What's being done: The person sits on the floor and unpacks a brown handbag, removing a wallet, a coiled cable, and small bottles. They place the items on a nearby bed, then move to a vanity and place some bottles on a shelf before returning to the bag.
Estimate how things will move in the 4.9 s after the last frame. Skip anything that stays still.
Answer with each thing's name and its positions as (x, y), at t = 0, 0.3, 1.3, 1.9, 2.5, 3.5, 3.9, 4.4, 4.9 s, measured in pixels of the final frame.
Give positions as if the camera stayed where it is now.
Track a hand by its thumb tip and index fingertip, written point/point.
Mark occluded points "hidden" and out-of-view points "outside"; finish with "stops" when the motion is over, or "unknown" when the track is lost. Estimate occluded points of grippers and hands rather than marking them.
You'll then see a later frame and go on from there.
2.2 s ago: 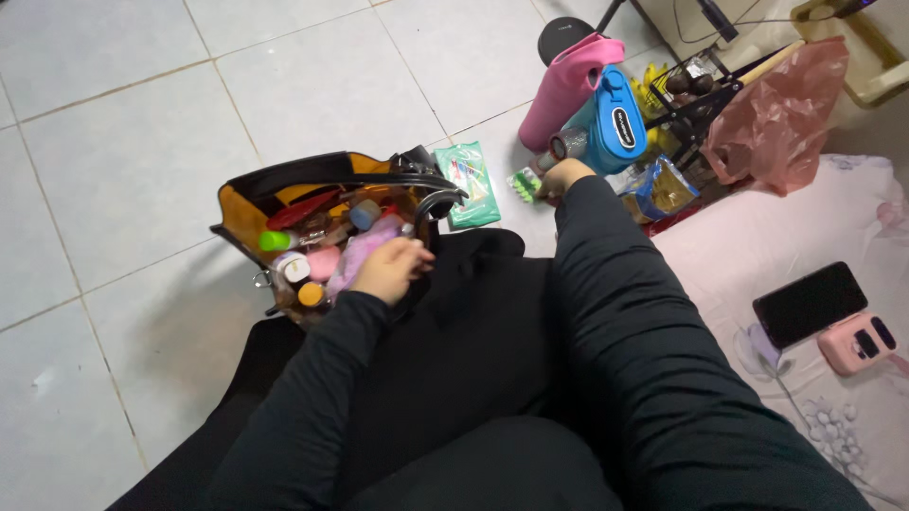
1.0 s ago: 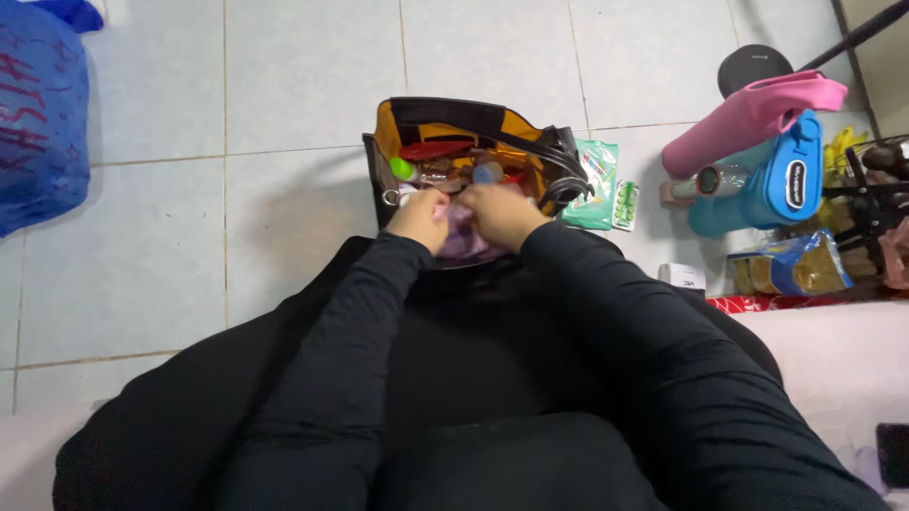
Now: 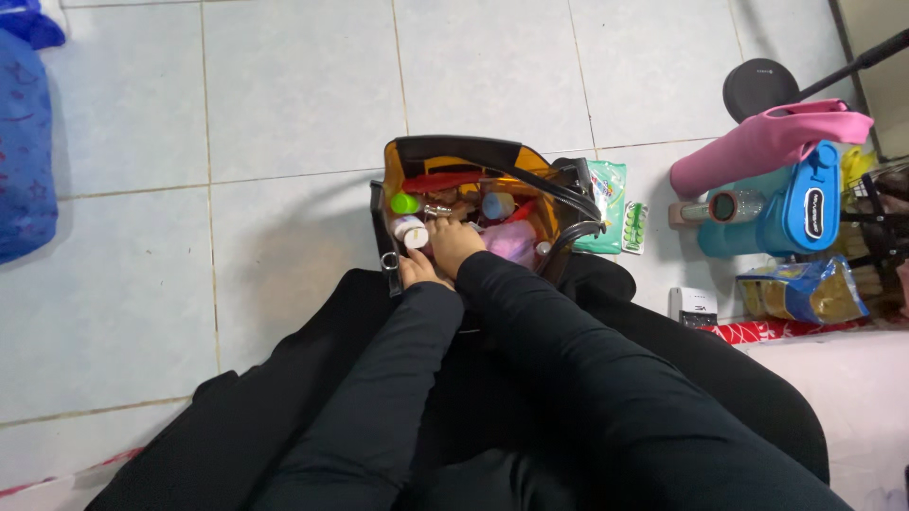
lilac zip pouch: (510, 244) (510, 244) (510, 244) (510, 244) (493, 267) (499, 268) (506, 281) (504, 287) (517, 250)
small pink case: hidden hidden (490, 228) (563, 190) (519, 211) (497, 217) (499, 231) (510, 268) hidden
left hand: (446, 278)/(421, 252) (446, 278)/(421, 253) (484, 244)/(482, 227) (457, 245)/(452, 256) (518, 296)/(489, 265) (484, 284)/(478, 273) (482, 295)/(488, 287) (482, 263)/(475, 257) (488, 221)/(472, 205)
right hand: (432, 243)/(435, 227) (429, 238)/(430, 222) (531, 229)/(523, 205) (587, 201)/(581, 184) (537, 223)/(540, 194) (507, 201)/(493, 197) (489, 190)/(500, 199) (496, 249)/(489, 243) (506, 250)/(506, 244)

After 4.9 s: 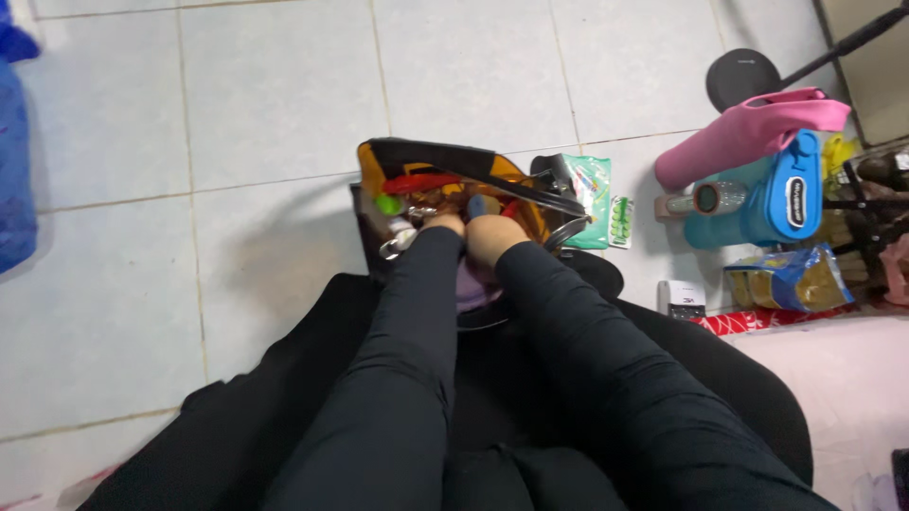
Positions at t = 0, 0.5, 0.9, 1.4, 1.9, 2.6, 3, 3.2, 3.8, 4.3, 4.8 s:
small pink case: hidden hidden hidden (483, 269) (484, 259) (462, 234) (464, 219) (473, 203) (466, 219) (461, 231) (456, 243)
brown tooled leather wallet: hidden hidden hidden hidden hidden hidden hidden hidden (437, 203) (443, 213) (464, 227)
left hand: (465, 229)/(450, 214) (453, 235)/(450, 220) (454, 238)/(424, 230) (456, 228)/(420, 219) (428, 234)/(421, 222) (427, 233)/(423, 223) (428, 228)/(429, 222) (428, 221)/(429, 212) (414, 195)/(409, 182) (418, 189)/(420, 181) (433, 226)/(417, 202)
right hand: (478, 261)/(478, 255) (469, 249)/(470, 247) (472, 251)/(474, 251) (479, 252)/(478, 249) (476, 246)/(477, 237) (452, 224)/(464, 210) (471, 206)/(479, 190) (486, 191)/(487, 184) (477, 203)/(483, 194) (452, 216)/(455, 203) (478, 205)/(492, 199)

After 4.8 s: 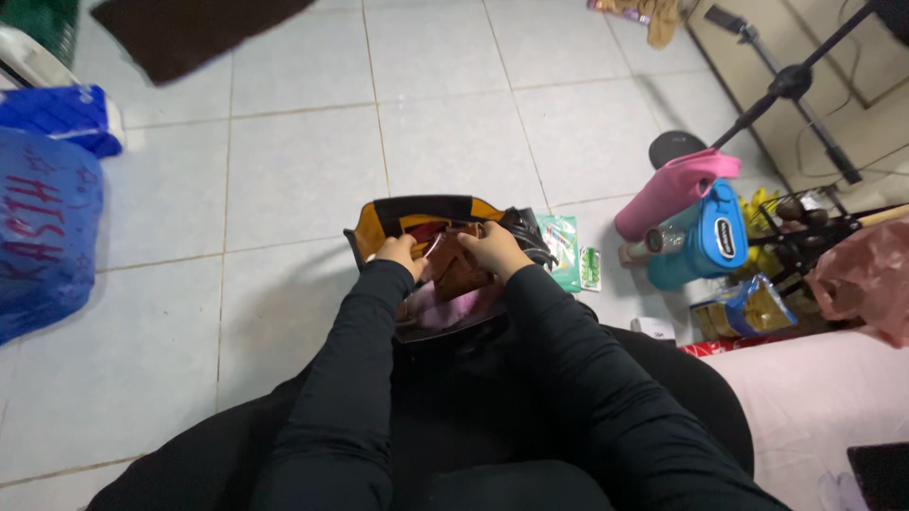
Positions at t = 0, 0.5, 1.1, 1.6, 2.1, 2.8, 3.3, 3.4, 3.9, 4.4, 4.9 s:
brown tooled leather wallet: (452, 258) (485, 270) (503, 310) (495, 313) (485, 311) (629, 363) outside outside outside outside outside
left hand: (426, 261)/(413, 243) (454, 254)/(445, 241) (462, 302)/(461, 275) (462, 315)/(455, 276) (438, 297)/(441, 277) (536, 339)/(535, 312) (674, 380)/(677, 394) (705, 409)/(711, 410) outside outside outside
right hand: (461, 236)/(473, 234) (509, 256)/(514, 217) (543, 289)/(530, 259) (519, 311)/(514, 273) (506, 310)/(555, 253) (643, 352)/(627, 320) (859, 499)/(840, 453) outside/(867, 484) outside outside outside

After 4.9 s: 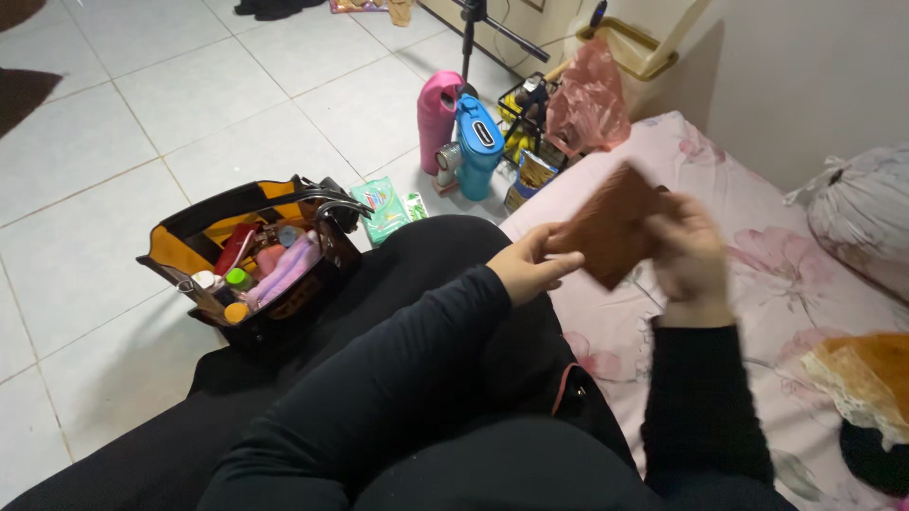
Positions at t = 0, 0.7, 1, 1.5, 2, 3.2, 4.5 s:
dark brown handbag with orange lining: (256, 263) (256, 263) (256, 263) (256, 263) (264, 232) (314, 240) (323, 242)
brown tooled leather wallet: (614, 226) (787, 241) (768, 268) (726, 256) hidden hidden hidden
pink charging cable: hidden hidden hidden hidden (234, 212) (269, 236) (278, 259)
left hand: (570, 255)/(563, 228) (564, 268)/(569, 256) (576, 271)/(581, 266) (438, 167)/(446, 181) (220, 219)/(218, 217) (307, 266)/(306, 266) (296, 279)/(281, 293)
right hand: (656, 216)/(657, 191) (795, 253)/(823, 256) (774, 285)/(783, 293) (514, 157)/(516, 164) (254, 165)/(252, 148) (275, 248)/(270, 239) (274, 254)/(276, 244)

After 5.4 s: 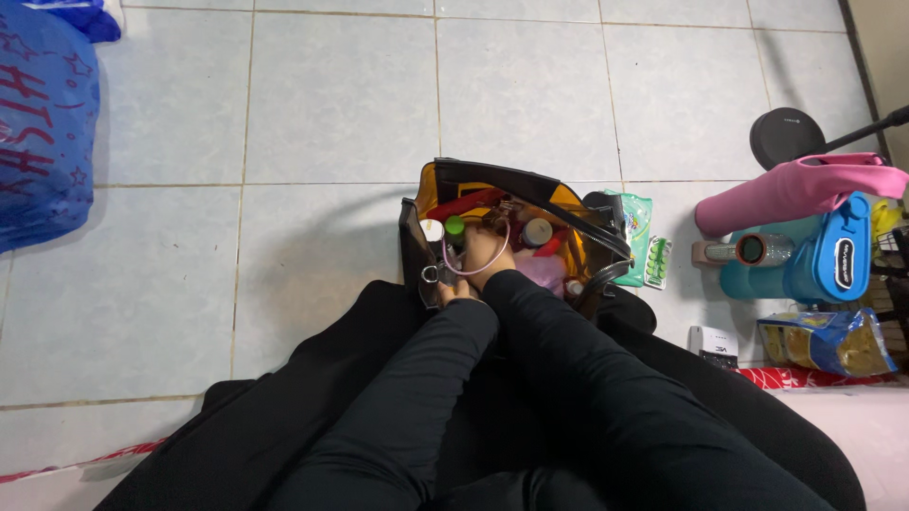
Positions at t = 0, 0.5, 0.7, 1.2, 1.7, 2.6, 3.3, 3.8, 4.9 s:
dark brown handbag with orange lining: (504, 248) (500, 249) (501, 247) (510, 271) (516, 300) stops
pink and white charger plug: hidden (478, 225) (501, 222) (579, 339) outside (573, 337) (540, 343) (553, 352) (536, 362)
pink charging cable: (477, 255) (502, 204) (555, 194) (671, 308) outside (612, 306) (622, 347) (597, 375) (636, 375)
left hand: (461, 274)/(435, 277) (478, 299)/(473, 283) (484, 296)/(480, 273) (527, 284)/(519, 241) (516, 294)/(517, 295) (585, 339)/(556, 290) (551, 350)/(543, 297) (570, 366)/(555, 320) (553, 370)/(527, 319)
right hand: (466, 255)/(472, 237) (470, 230)/(478, 208) (498, 228)/(500, 206) (578, 340)/(570, 293) outside (605, 353)/(592, 314) (678, 330)/(665, 302) (619, 389)/(598, 327) (635, 379)/(744, 326)

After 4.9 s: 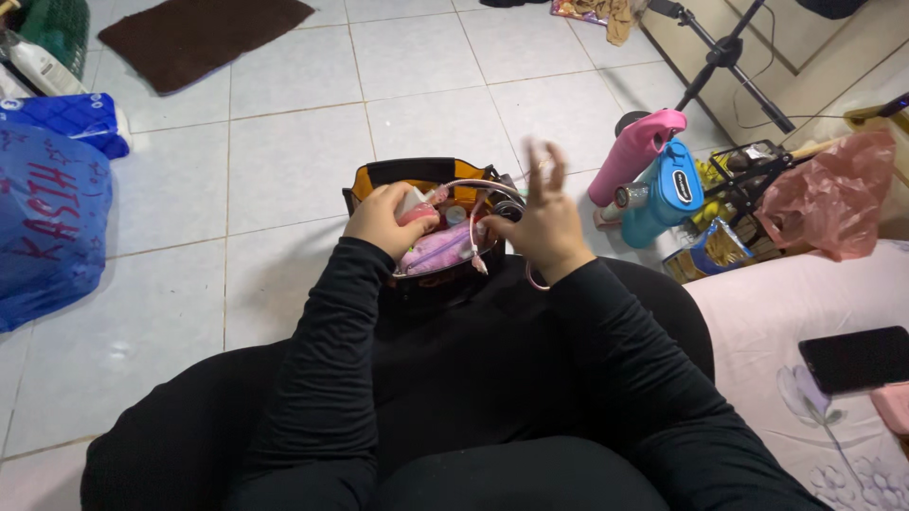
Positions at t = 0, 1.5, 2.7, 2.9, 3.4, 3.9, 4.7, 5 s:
pink and white charger plug: (416, 212) (362, 185) (846, 411) (858, 431) (876, 410) stops
pink charging cable: (490, 213) (502, 266) (684, 323) (689, 332) (616, 255) (494, 230) (499, 215) (506, 194)
left hand: (436, 224)/(413, 198) (331, 169)/(366, 169) (696, 333)/(724, 277) (706, 336)/(736, 278) (648, 267)/(669, 196) (345, 194)/(338, 156) (435, 229)/(439, 235) (483, 225)/(491, 251)
right hand: (493, 220)/(530, 152) (493, 215)/(485, 222) (845, 427)/(841, 423) (870, 463)/(877, 469) (643, 277)/(697, 233) (645, 115)/(638, 114) (514, 191)/(511, 191) (537, 171)/(541, 176)

